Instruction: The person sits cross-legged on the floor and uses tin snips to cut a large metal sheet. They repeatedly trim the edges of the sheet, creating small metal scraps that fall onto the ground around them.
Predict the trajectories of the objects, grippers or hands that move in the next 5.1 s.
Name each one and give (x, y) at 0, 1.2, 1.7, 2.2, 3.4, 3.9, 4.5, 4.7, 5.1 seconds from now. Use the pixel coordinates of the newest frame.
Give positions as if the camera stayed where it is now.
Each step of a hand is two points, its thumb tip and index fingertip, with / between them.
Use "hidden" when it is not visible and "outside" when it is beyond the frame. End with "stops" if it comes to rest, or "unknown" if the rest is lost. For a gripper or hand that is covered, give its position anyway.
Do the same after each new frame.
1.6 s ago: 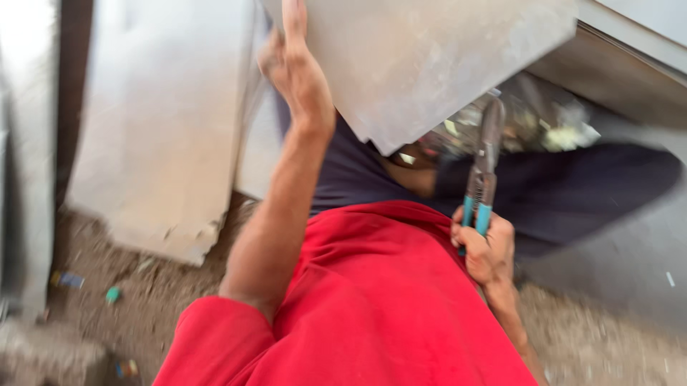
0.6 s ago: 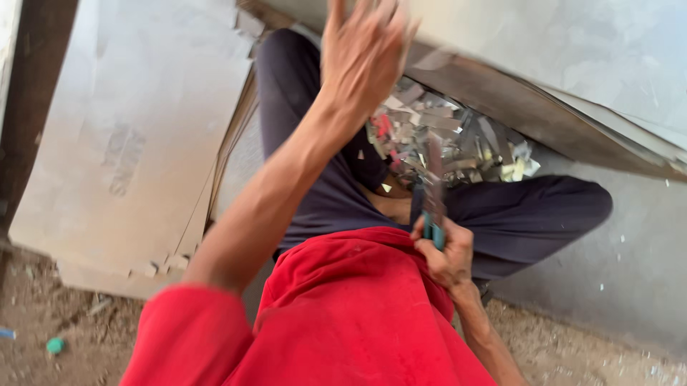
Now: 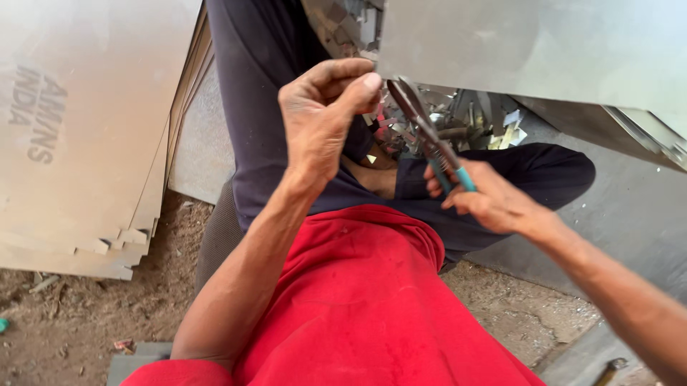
tin snips with teal handles: (435, 145) (476, 215) (456, 195) (449, 198) (458, 229) (435, 179) (443, 186) (442, 181) (446, 181)
plain metal sheet: (526, 48) (492, 82) (473, 116) hidden (432, 108) (473, 98) (484, 109) (477, 113) (472, 108)
left hand: (371, 77)/(368, 64) (532, 120)/(515, 128) (488, 129)/(486, 124) unknown
right hand: (455, 201)/(429, 176) (462, 259)/(453, 250) (440, 245)/(430, 227) (441, 247)/(430, 241) (456, 266)/(444, 253) (446, 244)/(419, 202) (450, 235)/(439, 224) (456, 238)/(437, 216) (456, 223)/(451, 225)

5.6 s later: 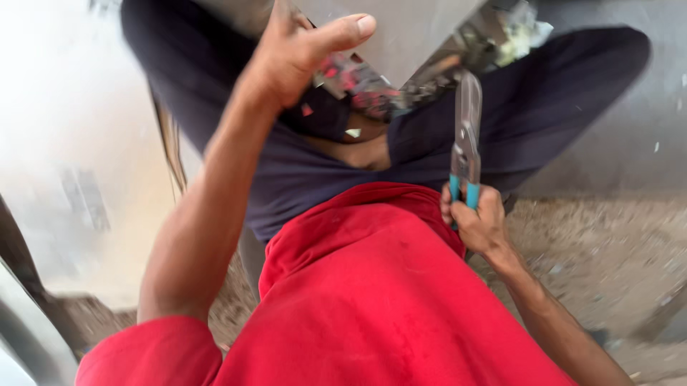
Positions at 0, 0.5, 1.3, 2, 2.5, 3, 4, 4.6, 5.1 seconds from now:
tin snips with teal handles: (466, 152) (443, 131) (436, 162) (428, 132) (446, 155) (451, 158) (466, 105) (463, 95) (467, 120)
plain metal sheet: (392, 27) (299, 8) (297, 2) (289, 14) outside outside (346, 2) (349, 2) outside
left hand: (364, 30)/(349, 42) (455, 71)/(450, 55) (428, 59)/(422, 51) (428, 69)/(423, 69) (455, 67)/(429, 38) (440, 45)/(428, 14) (377, 88)/(362, 54) (374, 79)/(347, 44) (246, 22)/(261, 10)
right hand: (454, 205)/(442, 203) (413, 193)/(401, 152) (421, 220)/(405, 184) (420, 191)/(407, 183) (444, 208)/(429, 196) (449, 210)/(436, 205) (499, 162)/(474, 134) (508, 139)/(506, 139) (464, 171)/(453, 173)

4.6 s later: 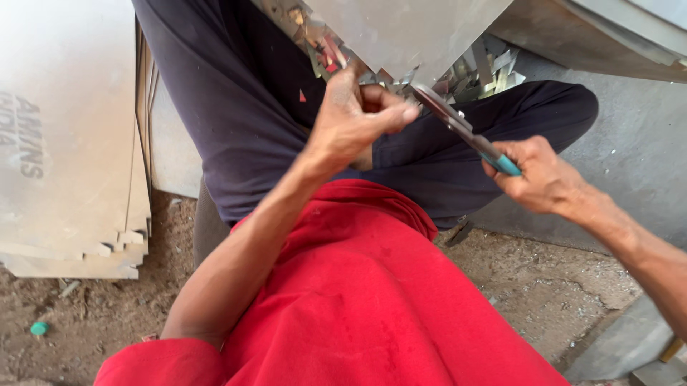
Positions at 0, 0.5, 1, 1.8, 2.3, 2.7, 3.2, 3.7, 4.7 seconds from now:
tin snips with teal handles: (468, 133) (467, 155) (365, 121) (383, 141) (423, 143) (421, 141) (424, 154) (428, 152) (401, 169)
plain metal sheet: (403, 30) outside outside (333, 32) (316, 47) (307, 50) (337, 39) (358, 33) (335, 46)
left hand: (411, 102)/(388, 65) (318, 23)/(325, 16) (297, 42)/(289, 14) (289, 22)/(294, 62) (415, 72)/(418, 66) (410, 76)/(416, 67) (413, 53)/(398, 57) (421, 65)/(417, 62) (306, 41)/(304, 40)
right hand: (501, 178)/(499, 178) (456, 201)/(446, 200) (378, 190)/(357, 170) (399, 192)/(386, 182) (401, 205)/(393, 164) (398, 195)/(388, 182) (424, 195)/(418, 195) (399, 206)/(389, 178) (414, 221)/(393, 196)

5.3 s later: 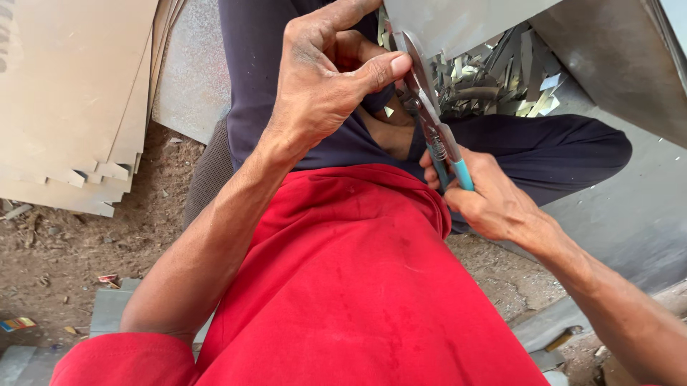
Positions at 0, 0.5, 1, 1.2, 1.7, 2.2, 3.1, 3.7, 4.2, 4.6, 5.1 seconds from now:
tin snips with teal handles: (435, 127) (473, 188) (448, 185) (438, 167) (444, 156) (475, 148) (430, 134) (422, 131) (433, 131) (463, 167) (483, 183)
plain metal sheet: (462, 19) (487, 61) (513, 80) (526, 89) (542, 92) (345, 4) outside stops
plain metal sheet: hidden hidden hidden hidden hidden outside outside (554, 4) (495, 23) (447, 29) (388, 41)
left hand: (403, 61)/outside (476, 119)/(466, 112) unknown
right hand: (451, 192)/(430, 166) (465, 239)/(456, 225) (449, 247)/(436, 222) (440, 233)/(422, 199) (447, 215)/(440, 212) (445, 204)/(441, 201) (412, 200)/(405, 191) (402, 201)/(384, 169) (420, 196)/(408, 182) (453, 224)/(442, 207) (447, 237)/(443, 189)

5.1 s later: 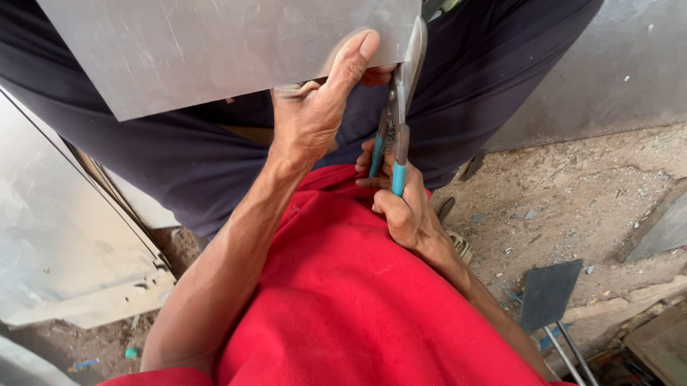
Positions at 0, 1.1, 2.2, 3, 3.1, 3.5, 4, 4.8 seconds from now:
tin snips with teal handles: (397, 120) (404, 102) (349, 59) (327, 115) (328, 112) (347, 119) (419, 139) (452, 130)
plain metal sheet: (225, 45) (271, 34) outside (310, 13) (309, 16) (317, 13) outside outside
left hand: (364, 54)/(368, 39) (279, 55)/(277, 53) (190, 81)/(152, 35) (235, 68)/(200, 31) (237, 70)/(204, 33) (239, 75)/(218, 41) (263, 58)/(229, 40) (315, 50)/(329, 43)
right hand: (382, 201)/(363, 150) (424, 156)/(424, 151) (399, 116)/(373, 101) (350, 190)/(324, 151) (351, 185)/(328, 156) (372, 187)/(358, 171) (421, 202)/(408, 196) (430, 189)/(417, 176)

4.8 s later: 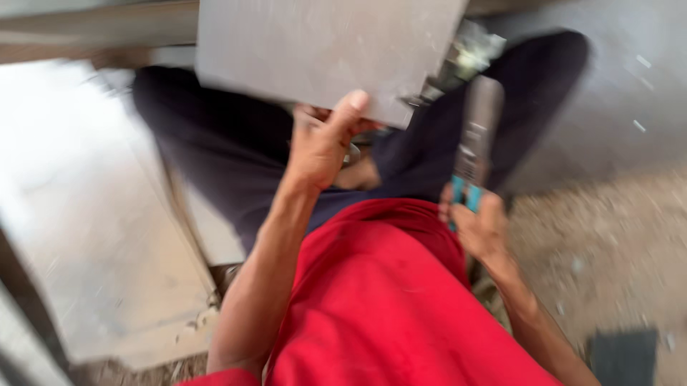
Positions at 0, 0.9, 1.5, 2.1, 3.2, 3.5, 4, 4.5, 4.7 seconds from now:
tin snips with teal handles: (470, 159) (441, 179) (434, 183) (387, 173) (391, 150) (364, 132) (368, 110) (464, 154) (426, 167)
plain metal sheet: (322, 48) (342, 99) (357, 92) (401, 89) (352, 1) (326, 15) (319, 26) (351, 38) (349, 40)
left hand: (355, 98)/(364, 94) (418, 120)/(420, 117) (294, 128)/(288, 117) (322, 142)/(298, 137) (230, 100)/(230, 89) (245, 130)/(241, 116) (238, 122)/(220, 125) (307, 63)/(328, 103) (343, 70)/(346, 80)
right hand: (457, 211)/(444, 201) (433, 232)/(422, 216) (444, 239)/(425, 221) (420, 220)/(408, 217) (430, 192)/(417, 185) (412, 166)/(383, 157) (417, 129)/(417, 132) (475, 203)/(466, 204) (449, 210)/(435, 204)

